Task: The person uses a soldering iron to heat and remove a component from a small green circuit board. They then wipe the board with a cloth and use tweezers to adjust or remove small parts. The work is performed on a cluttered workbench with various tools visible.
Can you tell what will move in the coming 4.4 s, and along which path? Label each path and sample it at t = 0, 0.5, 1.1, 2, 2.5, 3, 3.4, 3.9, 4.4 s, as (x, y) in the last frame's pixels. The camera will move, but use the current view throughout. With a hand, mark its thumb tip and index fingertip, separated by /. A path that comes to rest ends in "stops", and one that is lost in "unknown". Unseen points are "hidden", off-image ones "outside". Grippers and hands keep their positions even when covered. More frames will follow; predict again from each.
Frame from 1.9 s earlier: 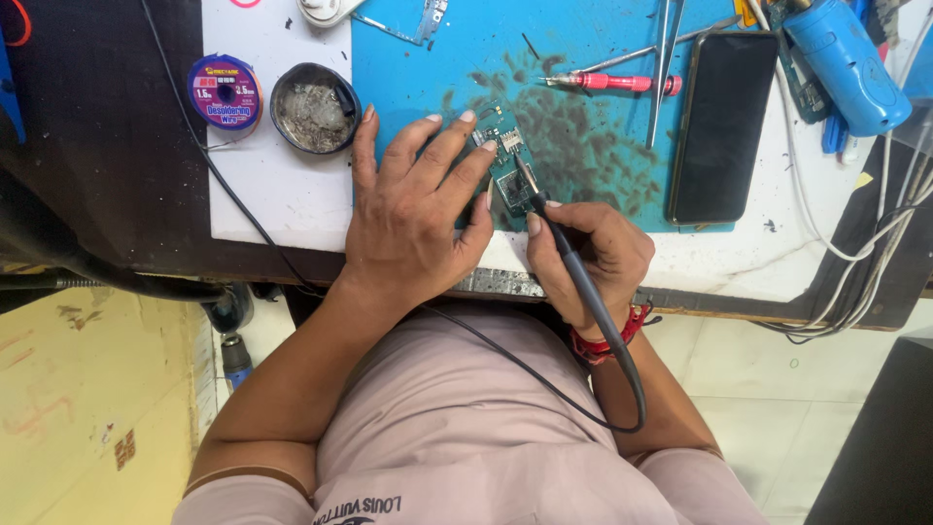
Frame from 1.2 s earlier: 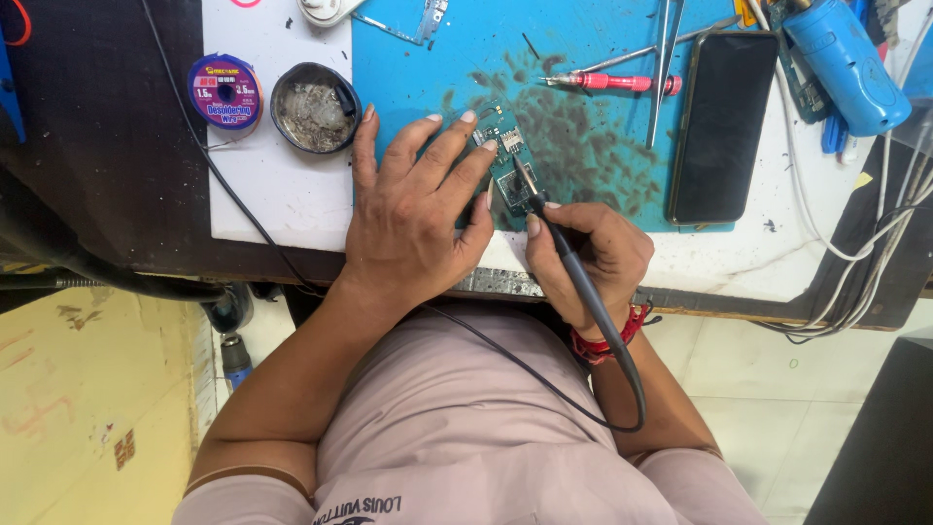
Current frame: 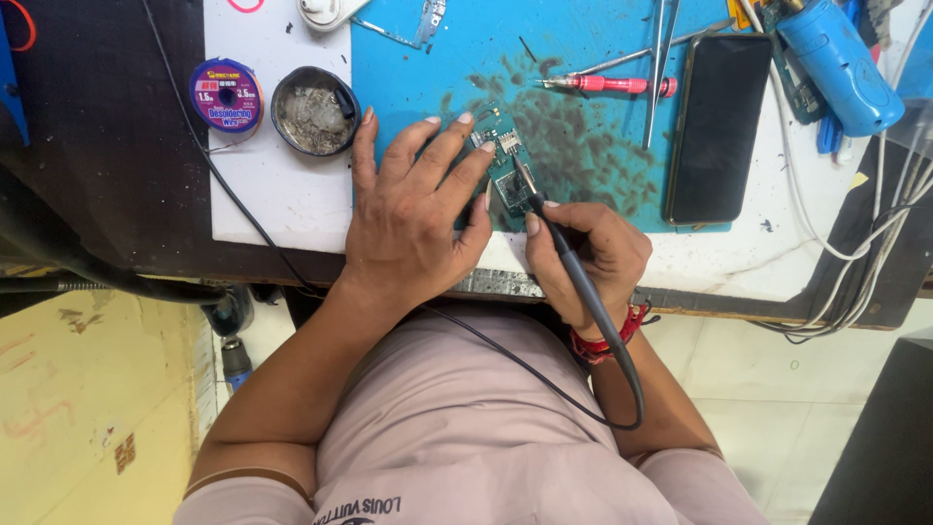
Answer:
black soldering iron: (570, 258) (572, 257) (596, 251) (568, 271) stops
right hand: (535, 216)/(552, 212) (539, 214)/(556, 210) (575, 243)/(594, 187) (533, 232)/(550, 222) stops

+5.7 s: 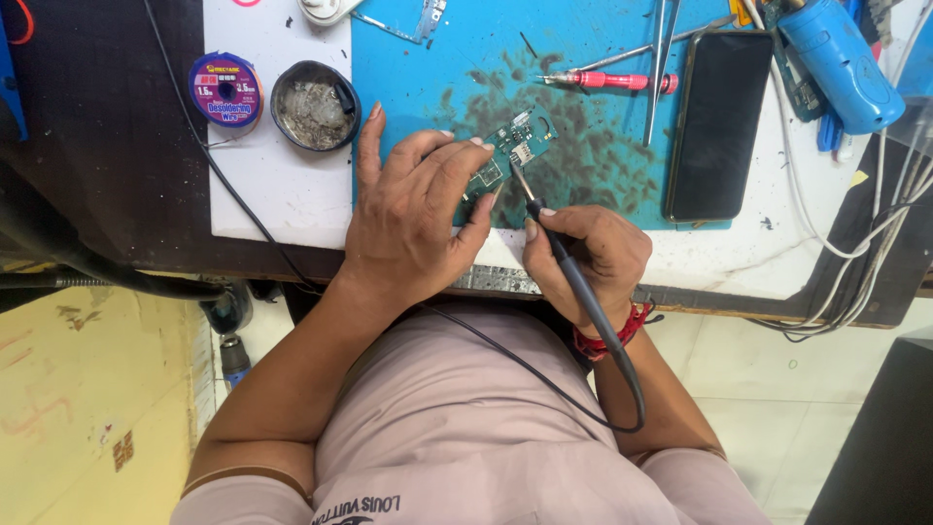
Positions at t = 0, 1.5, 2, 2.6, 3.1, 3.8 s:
black soldering iron: (566, 265) (601, 254) (592, 255) stops
left hand: (488, 198)/(485, 149) (470, 202)/(488, 147) (490, 209)/(506, 172) stops
right hand: (531, 225)/(549, 217) (567, 210)/(586, 201) (558, 212)/(575, 209) (551, 214)/(567, 214) stops

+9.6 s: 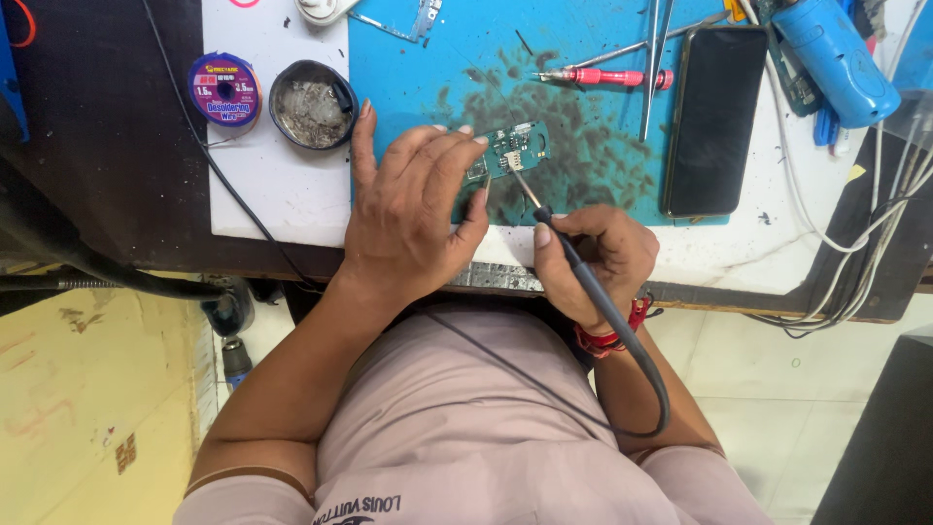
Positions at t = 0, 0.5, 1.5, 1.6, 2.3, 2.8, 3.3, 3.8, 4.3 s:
black soldering iron: (580, 270) (565, 268) (566, 268) (565, 269) (564, 266) (564, 265) (563, 265) (561, 267) (559, 255)
right hand: (545, 225)/(564, 222) (526, 228)/(550, 224) (532, 225)/(553, 221) (527, 229)/(548, 225) (529, 224)/(548, 221) (530, 223)/(549, 217) (527, 225)/(549, 216) (526, 225)/(545, 219) (527, 216)/(536, 199)

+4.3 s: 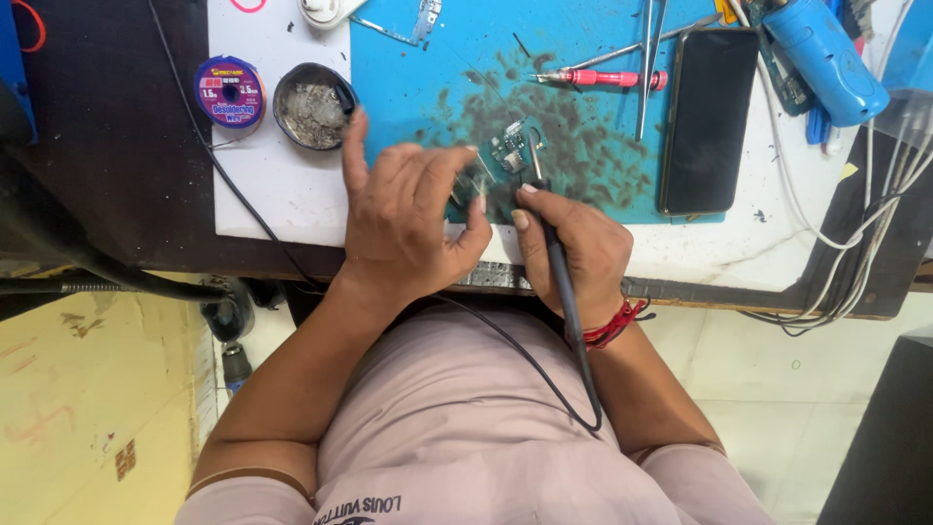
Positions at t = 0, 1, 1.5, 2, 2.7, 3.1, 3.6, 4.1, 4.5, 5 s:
black soldering iron: (555, 251) (592, 237) (574, 245) (563, 245) stops
left hand: (477, 198)/(466, 151) (483, 224)/(493, 161) (481, 201)/(478, 135) (484, 191)/(478, 126) stops
right hand: (524, 212)/(533, 196) (565, 208)/(582, 163) (545, 212)/(570, 200) (532, 213)/(548, 204) (530, 212)/(546, 203) (529, 212)/(548, 205) (527, 213)/(547, 204) (531, 212)/(551, 205) (525, 218)/(544, 210) (525, 219)/(544, 211)

